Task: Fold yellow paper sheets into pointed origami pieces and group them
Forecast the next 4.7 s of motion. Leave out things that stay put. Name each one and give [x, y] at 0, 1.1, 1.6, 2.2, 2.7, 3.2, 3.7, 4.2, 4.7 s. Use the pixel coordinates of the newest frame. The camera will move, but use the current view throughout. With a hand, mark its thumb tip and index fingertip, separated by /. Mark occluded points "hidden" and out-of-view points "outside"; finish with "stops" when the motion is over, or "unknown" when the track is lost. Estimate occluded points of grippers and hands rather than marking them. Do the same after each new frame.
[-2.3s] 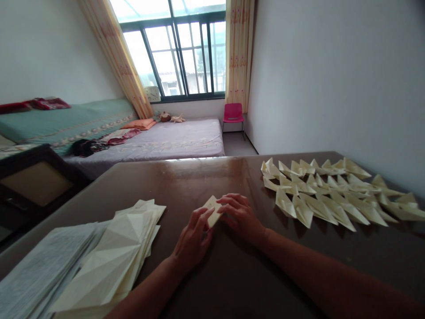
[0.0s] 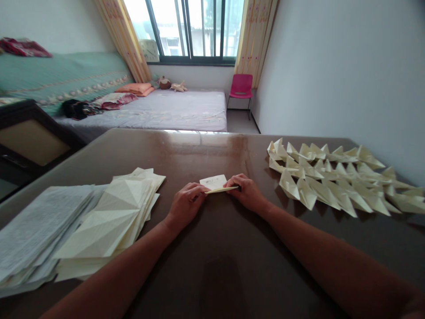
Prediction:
left hand: [206, 194]/[210, 193] [207, 197]/[213, 191] [212, 202]/[213, 202] [204, 202]/[209, 205] [204, 202]/[212, 198] [208, 206]/[213, 203] [210, 207]/[216, 201] [209, 206]/[216, 200] [205, 200]/[211, 186]
right hand: [227, 189]/[227, 190] [226, 185]/[226, 176] [221, 211]/[219, 202] [223, 195]/[229, 199] [222, 194]/[231, 198] [222, 193]/[231, 198] [224, 208]/[217, 202] [227, 206]/[222, 203] [230, 193]/[229, 192]

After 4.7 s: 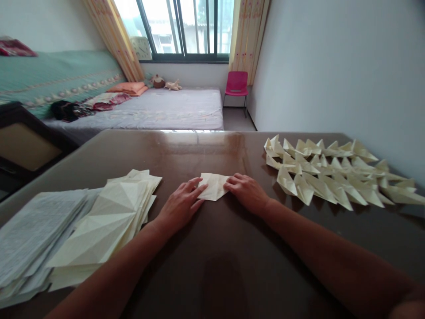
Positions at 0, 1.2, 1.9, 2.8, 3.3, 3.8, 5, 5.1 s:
pale yellow folded paper: [213, 186] [209, 189] [208, 188] [210, 193] [212, 196] [213, 193] stops
left hand: [202, 200]/[209, 186] [197, 207]/[204, 204] [195, 207]/[199, 208] [199, 204]/[200, 204] [210, 222]/[211, 211] [209, 198]/[207, 202] [222, 224]/[222, 195] [223, 227]/[221, 196]
right hand: [228, 191]/[227, 191] [226, 188]/[220, 191] [226, 188]/[220, 190] [224, 198]/[218, 197] [222, 207]/[223, 208] [221, 205]/[216, 199] [221, 208]/[220, 207] [223, 208]/[221, 208]

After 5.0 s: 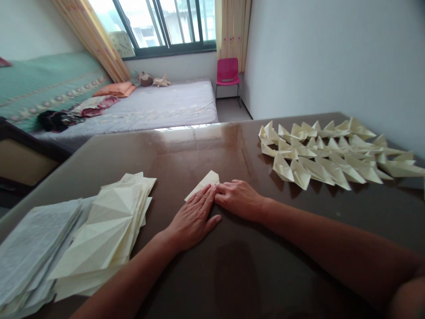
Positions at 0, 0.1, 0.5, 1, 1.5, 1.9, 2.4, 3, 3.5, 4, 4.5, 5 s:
pale yellow folded paper: [205, 188] [205, 187] [205, 188] [208, 189] [214, 190] [217, 198] [215, 195] [210, 192] stops
left hand: [220, 219]/[218, 190] [221, 221]/[217, 190] [221, 222]/[223, 195] [213, 212]/[223, 204] [213, 210]/[212, 201] [222, 218]/[214, 205] [205, 205]/[208, 199] [203, 205]/[207, 199] [209, 207]/[208, 198] [203, 201]/[204, 201] [199, 189]/[201, 184] [211, 204]/[218, 192]
right hand: [218, 203]/[217, 201] [220, 203]/[219, 202] [224, 183]/[218, 183] [221, 183]/[213, 181] [220, 201]/[218, 191] [221, 180]/[207, 175] [220, 189]/[221, 185] [217, 205]/[214, 191] [218, 199]/[215, 196] [221, 197]/[217, 196] [219, 183]/[222, 183] [220, 182]/[222, 181]

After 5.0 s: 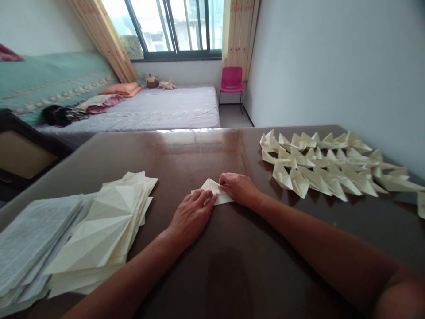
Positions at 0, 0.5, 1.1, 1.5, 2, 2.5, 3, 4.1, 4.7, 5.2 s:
pale yellow folded paper: [212, 192] [213, 193] [212, 194] [212, 194] [205, 184] [210, 179] [207, 199] [212, 193] stops
left hand: [211, 207]/[218, 196] [209, 207]/[213, 198] [200, 201]/[195, 205] [198, 201]/[195, 205] [211, 205]/[213, 193] [206, 196]/[208, 193] [200, 196]/[203, 185] [200, 197]/[202, 195] [206, 209]/[217, 198] [200, 208]/[206, 203]
right hand: [220, 186]/[222, 185] [227, 202]/[219, 193] [220, 190]/[224, 186] [222, 194]/[225, 187] [221, 194]/[222, 192] [216, 205]/[204, 195] [219, 202]/[212, 199] [225, 189]/[225, 185] [223, 202]/[218, 198] unknown

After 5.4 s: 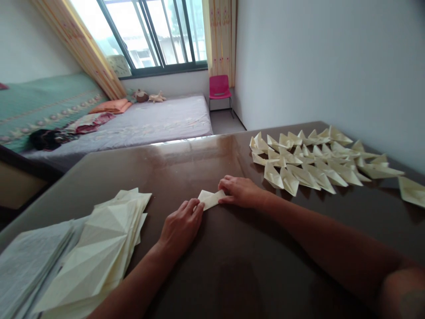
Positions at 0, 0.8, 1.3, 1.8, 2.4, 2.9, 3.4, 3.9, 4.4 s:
pale yellow folded paper: [211, 199] [209, 200] [207, 200] [210, 201] [206, 203] [205, 204] [207, 206] [210, 191] [213, 206]
left hand: [200, 213]/[204, 206] [205, 213]/[208, 208] [206, 210]/[209, 204] [204, 207]/[206, 193] [205, 208]/[206, 185] [203, 207]/[207, 191] [202, 206]/[206, 191] [211, 214]/[216, 201] [200, 219]/[212, 217]
right hand: [220, 199]/[222, 191] [223, 205]/[225, 197] [223, 204]/[223, 205] [221, 197]/[220, 195] [220, 199]/[221, 197] [217, 200]/[216, 198] [215, 204]/[215, 206] [218, 200]/[225, 213] [223, 190]/[225, 194]

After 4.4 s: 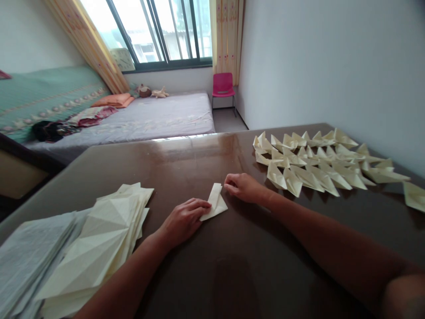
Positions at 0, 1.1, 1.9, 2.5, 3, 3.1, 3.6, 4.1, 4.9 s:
pale yellow folded paper: [215, 204] [215, 200] [216, 200] [216, 201] [216, 202] [215, 202] [213, 203] [213, 215] [218, 213]
left hand: [202, 216]/[214, 214] [213, 211]/[222, 199] [215, 210]/[216, 194] [215, 210]/[216, 196] [215, 209]/[218, 198] [213, 207]/[217, 197] [214, 209]/[213, 189] [205, 203]/[205, 186] [204, 197]/[203, 193]
right hand: [225, 188]/[227, 192] [222, 193]/[220, 183] [218, 194]/[217, 189] [224, 195]/[213, 197] [218, 197]/[216, 194] [219, 196]/[216, 193] [217, 197]/[214, 191] [215, 206]/[205, 201] [211, 207]/[207, 194]

